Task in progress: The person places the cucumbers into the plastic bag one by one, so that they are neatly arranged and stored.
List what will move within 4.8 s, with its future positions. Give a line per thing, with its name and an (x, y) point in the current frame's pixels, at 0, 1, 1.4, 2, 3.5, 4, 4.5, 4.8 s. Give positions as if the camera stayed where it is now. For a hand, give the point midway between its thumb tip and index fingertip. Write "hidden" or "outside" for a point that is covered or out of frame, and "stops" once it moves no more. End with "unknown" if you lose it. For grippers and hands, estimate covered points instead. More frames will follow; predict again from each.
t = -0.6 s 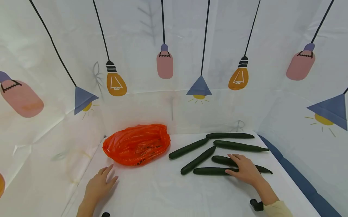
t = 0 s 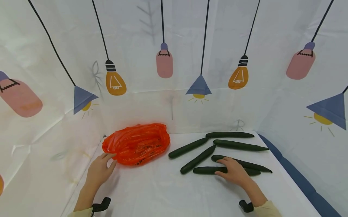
red plastic bag: (137, 145) (138, 144) (140, 144) (143, 144) (145, 145) (145, 145) (143, 145) (143, 147)
long green cucumber: (226, 171) (226, 171) (226, 170) (226, 171) (221, 168) (203, 153) (172, 139) (154, 134)
left hand: (114, 161) (114, 152) (117, 152) (119, 151) stops
right hand: (218, 171) (217, 173) (218, 172) (219, 173) (218, 171) (201, 157) (169, 143) (151, 137)

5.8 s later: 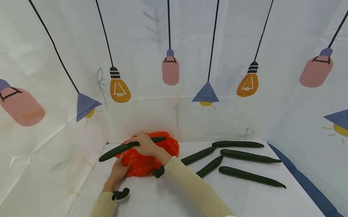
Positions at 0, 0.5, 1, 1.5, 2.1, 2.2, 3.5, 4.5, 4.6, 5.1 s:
long green cucumber: (131, 145) (138, 144) (146, 143) (148, 145) (151, 148) (150, 147) stops
left hand: (124, 161) (125, 161) (124, 162) (124, 160) (123, 161) (123, 161) (125, 162) (121, 162) (121, 161) (113, 155)
right hand: (128, 147) (133, 146) (142, 145) (144, 148) (146, 151) (146, 149) (141, 150) (159, 147) (164, 148) (191, 160)

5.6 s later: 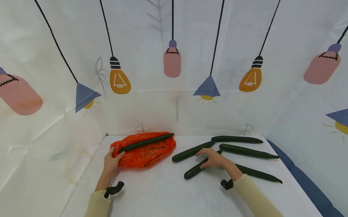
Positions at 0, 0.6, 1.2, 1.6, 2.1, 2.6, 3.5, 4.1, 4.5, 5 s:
long green cucumber: (203, 165) (202, 163) (196, 163) (189, 159) (176, 155) (162, 149) (147, 146) stops
right hand: (200, 164) (200, 168) (193, 167) (185, 163) (171, 159) (156, 153) (142, 148) (140, 147) (140, 149) (138, 150)

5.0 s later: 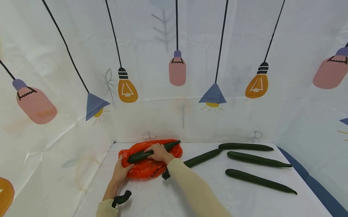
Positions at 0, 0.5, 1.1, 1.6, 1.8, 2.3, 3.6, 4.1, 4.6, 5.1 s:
right hand: (145, 156) (144, 158) (144, 159) (144, 158) (146, 155) (161, 153) (199, 161) (197, 164) (198, 165) (195, 163)

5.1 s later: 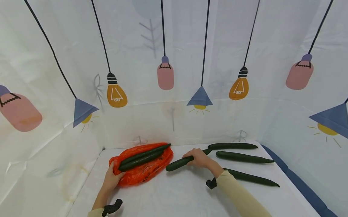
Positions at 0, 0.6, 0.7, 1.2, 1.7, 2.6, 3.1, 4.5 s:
long green cucumber: (189, 159) (179, 156) (176, 156) (163, 154) (149, 157) (144, 160) (143, 162) (145, 166)
right hand: (185, 164) (174, 161) (171, 161) (158, 158) (146, 161) (137, 164) (137, 167) (138, 171)

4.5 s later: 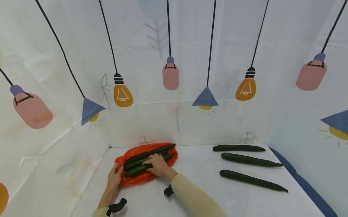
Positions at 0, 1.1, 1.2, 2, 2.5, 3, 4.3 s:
right hand: (143, 170) (142, 170) (142, 171) (151, 170) (174, 167) (204, 162) (252, 182)

